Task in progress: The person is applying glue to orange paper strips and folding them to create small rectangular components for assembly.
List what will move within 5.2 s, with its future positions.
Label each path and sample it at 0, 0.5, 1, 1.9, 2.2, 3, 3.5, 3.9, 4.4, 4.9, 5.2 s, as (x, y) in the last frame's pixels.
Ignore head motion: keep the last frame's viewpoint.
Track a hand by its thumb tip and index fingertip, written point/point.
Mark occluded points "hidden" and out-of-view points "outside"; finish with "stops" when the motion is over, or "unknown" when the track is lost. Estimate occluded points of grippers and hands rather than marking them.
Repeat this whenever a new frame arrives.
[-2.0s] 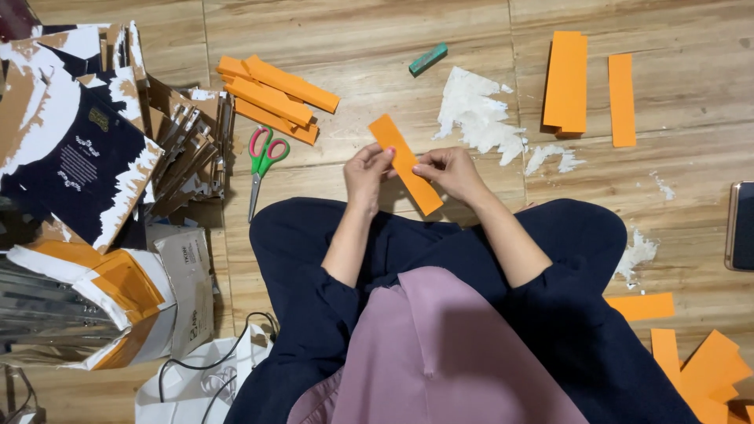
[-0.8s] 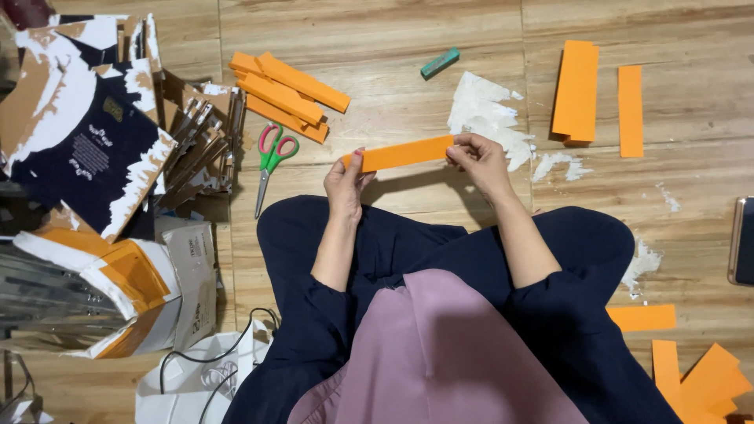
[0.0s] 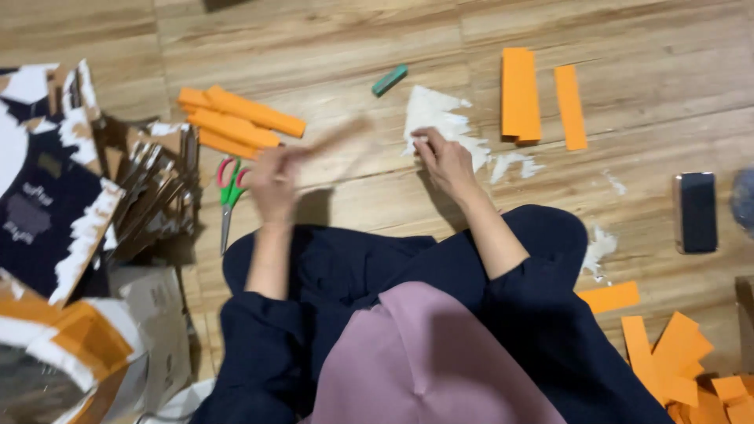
orange paper strip: (323, 143) (259, 122) stops
orange paper strip: hidden (509, 82) (525, 92) (339, 150) (347, 156) (373, 159) (355, 157) (346, 151) (339, 150) (356, 157) (358, 164)
orange paper strip: hidden hidden hidden (355, 175) (346, 170) (357, 180) (364, 186) (361, 196) (353, 199) (356, 162) (360, 167)
left hand: (294, 153)/(303, 154) (319, 180)/(310, 164) (320, 176)/(316, 167) (322, 169)/(322, 170) (322, 166)/(326, 173) (341, 177)/(338, 166) (334, 178)/(335, 169) (323, 171)/(325, 161) (318, 171)/(323, 160) (324, 169)/(332, 165) (343, 175)/(345, 170)
right hand: (418, 143)/(414, 136) (512, 119)/(523, 117) (522, 124)/(532, 123) (381, 150)/(373, 142) (387, 140)/(387, 135) (400, 156)/(399, 145) (408, 173)/(399, 153) (387, 202)/(389, 190) (376, 204)/(378, 184) (390, 156)/(391, 156) (381, 152)/(386, 143)

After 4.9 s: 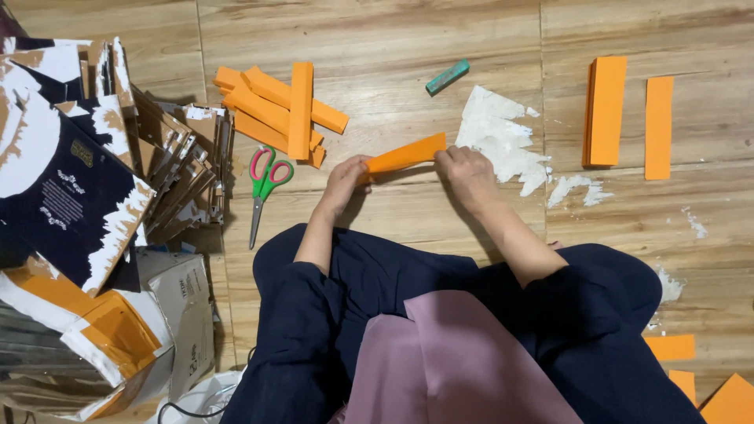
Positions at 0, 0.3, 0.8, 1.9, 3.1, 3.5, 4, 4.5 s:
orange paper strip: (402, 155) (404, 165) (412, 164) (407, 176) (414, 165) (413, 164) (408, 181) (411, 177)
orange paper strip: (402, 161) (405, 168) (422, 187) (409, 185) hidden hidden hidden hidden
left hand: (366, 164)/(373, 160) (385, 173)/(388, 167) (391, 181)/(387, 165) (372, 187)/(367, 189) (381, 177)/(381, 171) (382, 176)/(380, 170) (387, 190)/(387, 175) (396, 176)/(397, 177)
right hand: (441, 160)/(441, 160) (432, 156)/(439, 146) (443, 165)/(452, 155) (442, 170)/(441, 173) (442, 163)/(439, 155) (441, 165)/(444, 156) (413, 184)/(416, 179) (422, 172)/(424, 169)

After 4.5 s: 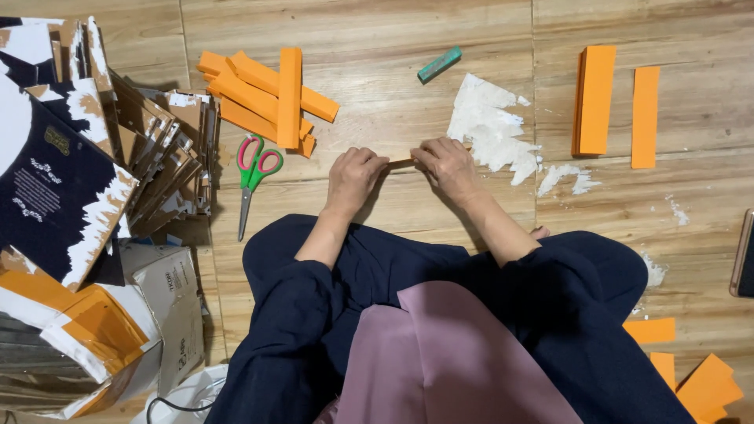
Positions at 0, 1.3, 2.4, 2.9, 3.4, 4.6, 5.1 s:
orange paper strip: (403, 163) (413, 151) stops
left hand: (387, 161)/(388, 162) (382, 164)/(379, 166) (434, 211)/(433, 161) (434, 204)/(432, 157) (434, 202)/(432, 155) (429, 203)/(414, 154) (387, 165)/(379, 154)
right hand: (414, 158)/(415, 154) (411, 157)/(416, 160) (437, 165)/(438, 160) (460, 155)/(462, 155) (460, 151)/(463, 153) (417, 186)/(446, 147) (435, 171)/(446, 147)

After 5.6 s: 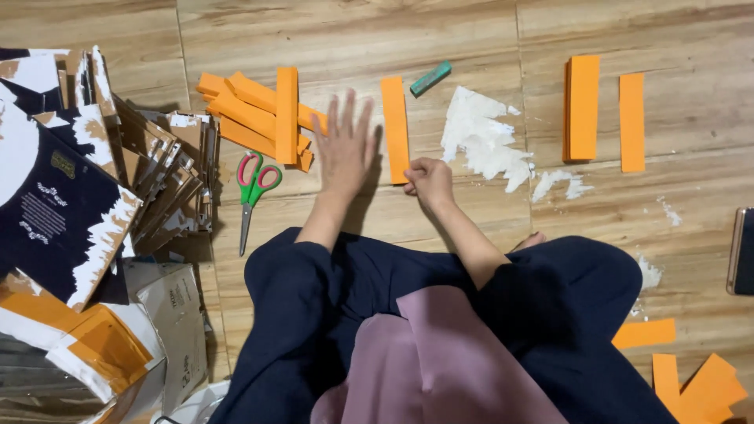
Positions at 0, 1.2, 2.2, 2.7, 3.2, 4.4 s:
orange paper strip: (395, 130) (385, 135) (388, 136) (387, 166) (397, 167) (368, 164)
small teal rectangular stick: (430, 79) (398, 164) (408, 182) (450, 158) hidden (455, 163)
left hand: (375, 131)/(373, 103) (399, 182)/(383, 113) (399, 184)/(380, 112) (390, 183)/(375, 162) (335, 178)/(331, 167) (365, 179)/(370, 175)
right hand: (407, 172)/(408, 167) (399, 170)/(400, 164) (411, 182)/(409, 176) (404, 197)/(418, 178) (446, 172)/(439, 146) (404, 213)/(409, 212)

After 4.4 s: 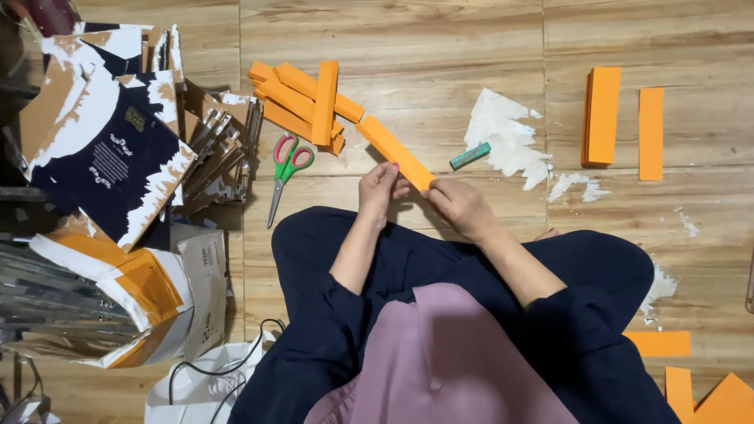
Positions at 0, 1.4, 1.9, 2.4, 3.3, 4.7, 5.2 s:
orange paper strip: (397, 153) (313, 102) stops
orange paper strip: hidden (607, 115) (606, 115) (415, 157) (414, 172) (423, 165) (419, 166)
stack of orange paper strips: (602, 115) (602, 115) (602, 115) (602, 115) (600, 107) (421, 89) (421, 89)
left hand: (393, 168)/(397, 166) (380, 168)/(382, 156) (381, 167)/(385, 158) (353, 141)/(388, 166) (389, 172)/(387, 167) (395, 170)/(394, 167) (388, 172)/(388, 169)
right hand: (427, 193)/(431, 193) (606, 140)/(607, 138) (601, 141)/(605, 139) (440, 156)/(440, 149) (575, 142)/(613, 136) (582, 116)/(608, 93) (445, 170)/(449, 164)

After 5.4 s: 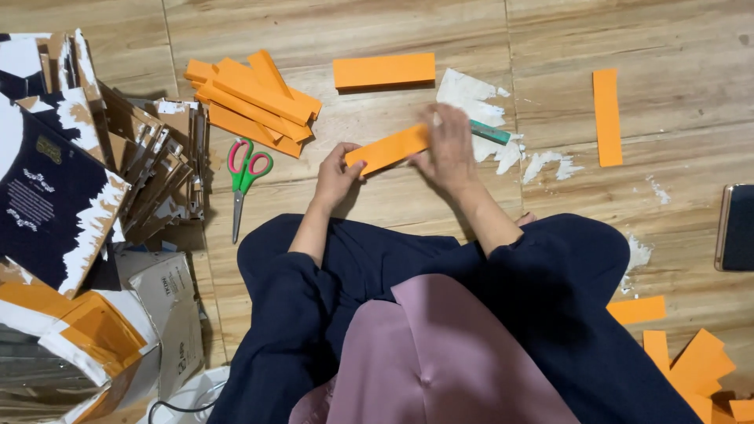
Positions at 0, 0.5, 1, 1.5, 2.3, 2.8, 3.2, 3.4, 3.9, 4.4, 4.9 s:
orange paper strip: (390, 148) (386, 152) (398, 141) (399, 139) (395, 136) (401, 137) stops
left hand: (363, 164)/(361, 149) (374, 158)/(369, 149) (370, 150)/(365, 156) (373, 155)/(368, 158) (364, 153)/(359, 150) (421, 186)/(414, 142) (426, 182)/(416, 138) (427, 182)/(416, 137) (427, 181)/(416, 136) (415, 171)/(415, 136) (410, 184)/(373, 143)
right hand: (398, 157)/(418, 112) (397, 148)/(402, 146) (396, 143)/(403, 145) (398, 147)/(403, 149) (400, 144)/(400, 141) (415, 146)/(412, 143) (438, 135)/(438, 133) (440, 133)/(440, 129) (442, 132)/(443, 132) (412, 160)/(418, 133) (409, 168)/(438, 131)

